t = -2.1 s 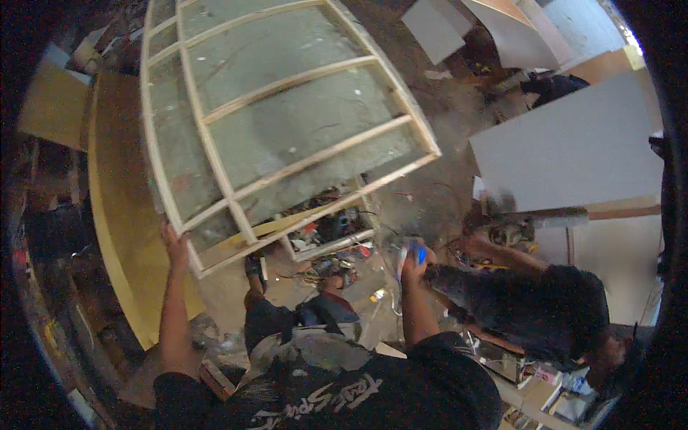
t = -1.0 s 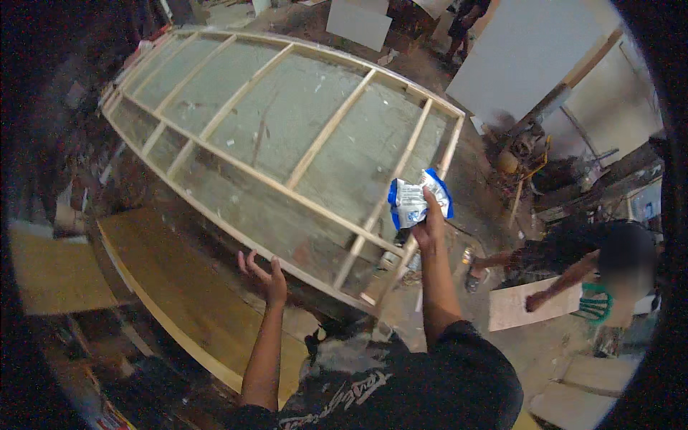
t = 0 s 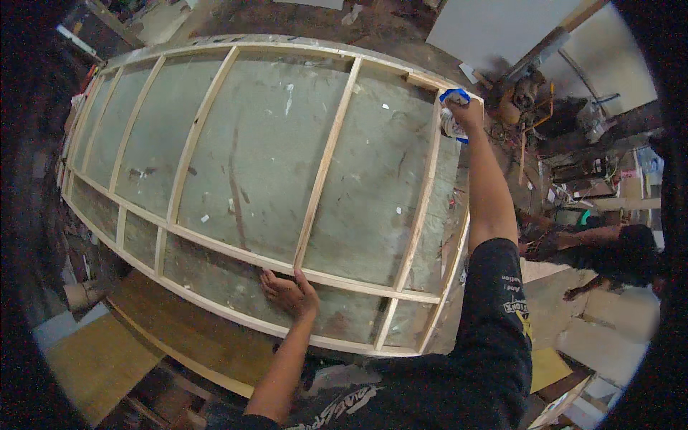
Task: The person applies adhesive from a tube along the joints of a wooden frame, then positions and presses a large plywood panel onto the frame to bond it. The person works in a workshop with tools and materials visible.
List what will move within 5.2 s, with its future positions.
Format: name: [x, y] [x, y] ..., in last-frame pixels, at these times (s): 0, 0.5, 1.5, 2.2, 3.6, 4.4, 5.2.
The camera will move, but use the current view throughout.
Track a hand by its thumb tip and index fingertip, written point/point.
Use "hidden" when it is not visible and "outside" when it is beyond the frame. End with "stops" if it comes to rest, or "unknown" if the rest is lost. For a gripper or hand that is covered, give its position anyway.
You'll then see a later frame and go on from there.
blue and white glue pouch: [454, 114] [442, 174] [409, 326] [457, 124] [425, 294] [386, 84] [339, 223]
left hand: [297, 270]/[265, 269] [301, 263]/[270, 264] [292, 161]/[277, 147] [308, 144]/[285, 128] [318, 143]/[294, 123] [298, 152]/[289, 130] [300, 148]/[290, 127]
right hand: [443, 104]/[452, 103] [434, 168]/[445, 172] [428, 315]/[420, 306] [451, 110]/[460, 113] [415, 299]/[425, 296] [372, 70]/[387, 70] [332, 213]/[340, 218]

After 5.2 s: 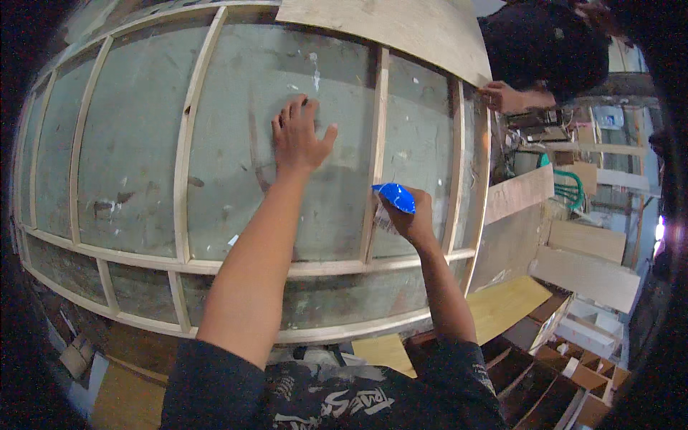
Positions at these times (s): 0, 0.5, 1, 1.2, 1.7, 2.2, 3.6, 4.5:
blue and white glue pouch: [392, 204] [387, 286] [267, 168] [250, 57] [251, 32] [221, 98] [247, 234] [91, 269]
left hand: [331, 128]/[314, 103] [225, 202]/[217, 185] [147, 125]/[130, 113] [154, 135]/[133, 120] [152, 138]/[131, 122] [150, 132]/[129, 118] [152, 128]/[128, 114] [67, 151]/[63, 144]
right hand: [384, 195]/[390, 199] [375, 287]/[379, 283] [248, 160]/[256, 154] [239, 46]/[247, 50] [240, 22]/[249, 22] [212, 99]/[222, 97] [279, 209]/[256, 197] [82, 256]/[90, 242]

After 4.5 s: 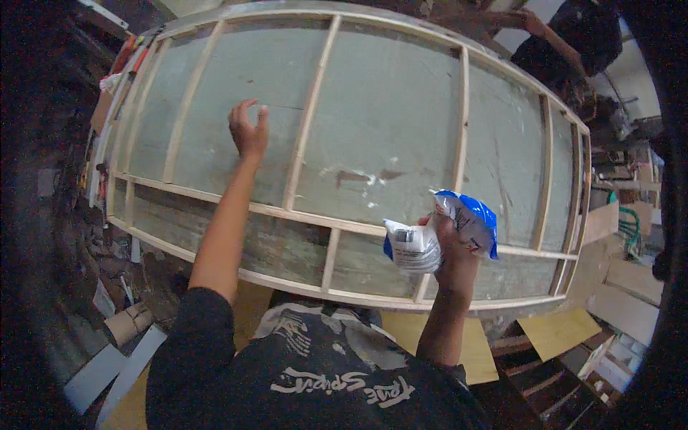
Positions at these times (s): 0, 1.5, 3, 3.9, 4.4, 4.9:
blue and white glue pouch: [441, 231] [360, 35] [350, 98] [334, 115] [324, 141] [319, 159]
left hand: [267, 108]/[255, 99] [249, 110]/[224, 103] [252, 108]/[227, 105] [257, 107]/[232, 103] [258, 108]/[230, 103] [254, 102]/[228, 100]
right hand: [436, 217]/[432, 206] [348, 29]/[357, 31] [344, 103]/[347, 95] [329, 116]/[333, 113] [320, 141]/[326, 136] [314, 160]/[320, 156]

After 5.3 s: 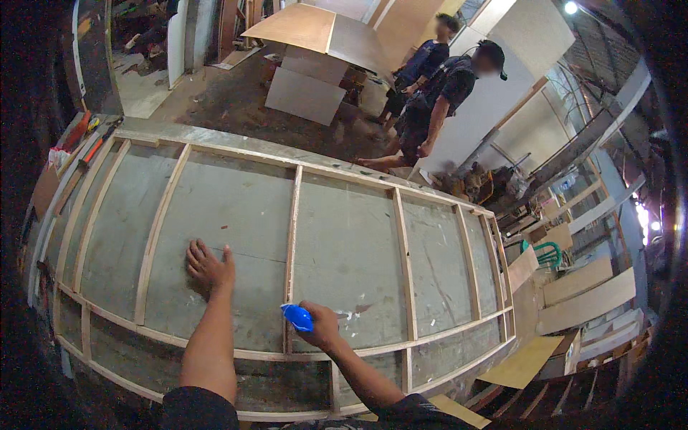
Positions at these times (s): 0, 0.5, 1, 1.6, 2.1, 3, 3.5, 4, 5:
blue and white glue pouch: [298, 318] [291, 322] [297, 340] outside outside outside [207, 256] [213, 161] [196, 214]
left hand: [225, 250]/[196, 242] [221, 250]/[194, 241] [218, 249]/[190, 239] [222, 287]/[221, 259] [157, 335]/[150, 306] [162, 324]/[153, 310] [164, 327]/[158, 315] [163, 329]/[148, 320] [163, 331]/[150, 318]
right hand: [295, 322]/[298, 313] [290, 331]/[291, 318] [296, 345]/[295, 332] outside outside outside [196, 245]/[202, 236] [202, 156]/[212, 156] [187, 210]/[197, 210]

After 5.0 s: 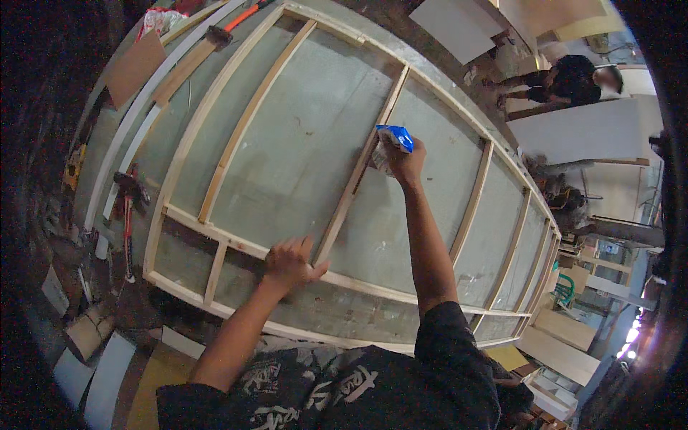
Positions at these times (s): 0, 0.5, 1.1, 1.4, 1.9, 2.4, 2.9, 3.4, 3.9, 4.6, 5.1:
blue and white glue pouch: [391, 145] [374, 197] [357, 243] [363, 270] [372, 258] [361, 242] [360, 245] [371, 231] [396, 160] [451, 250] [341, 362]
left hand: [325, 264]/[307, 248] [328, 263]/[311, 245] [321, 258]/[312, 248] [313, 258]/[308, 252] [307, 262]/[304, 256] [310, 263]/[308, 253] [310, 261]/[307, 252] [309, 262]/[306, 255] [310, 265]/[304, 259] [322, 261]/[316, 254] [271, 283]/[272, 271]
right hand: [383, 138]/[390, 140] [366, 186]/[372, 193] [344, 238]/[350, 240] [351, 259]/[351, 256] [358, 252]/[362, 244] [348, 242]/[356, 235] [345, 249]/[355, 238] [355, 232]/[366, 225] [383, 162]/[392, 152] [475, 244]/[461, 224] [343, 381]/[340, 336]

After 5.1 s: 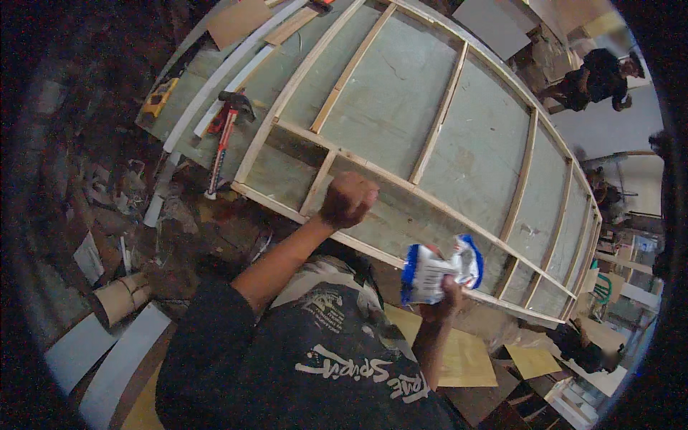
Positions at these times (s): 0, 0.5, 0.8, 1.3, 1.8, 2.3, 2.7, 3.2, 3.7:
blue and white glue pouch: [441, 270] [394, 281] [379, 257] [350, 205] [406, 44] [413, 27] [407, 40] [388, 61] [368, 91]
left hand: [373, 195]/[371, 190] [261, 140]/[259, 134] [295, 71]/[292, 60] [308, 57]/[304, 47] [301, 68]/[307, 54] [299, 72]/[306, 57] [301, 69]/[307, 54] [301, 65]/[308, 50] [303, 62]/[309, 48]
right hand: [447, 284]/[436, 248] [390, 299]/[394, 257] [378, 256]/[379, 233] [346, 189]/[352, 187] [399, 32]/[402, 32] [402, 17]/[409, 19] [395, 32]/[400, 35] [378, 56]/[383, 59] [359, 84]/[364, 92]

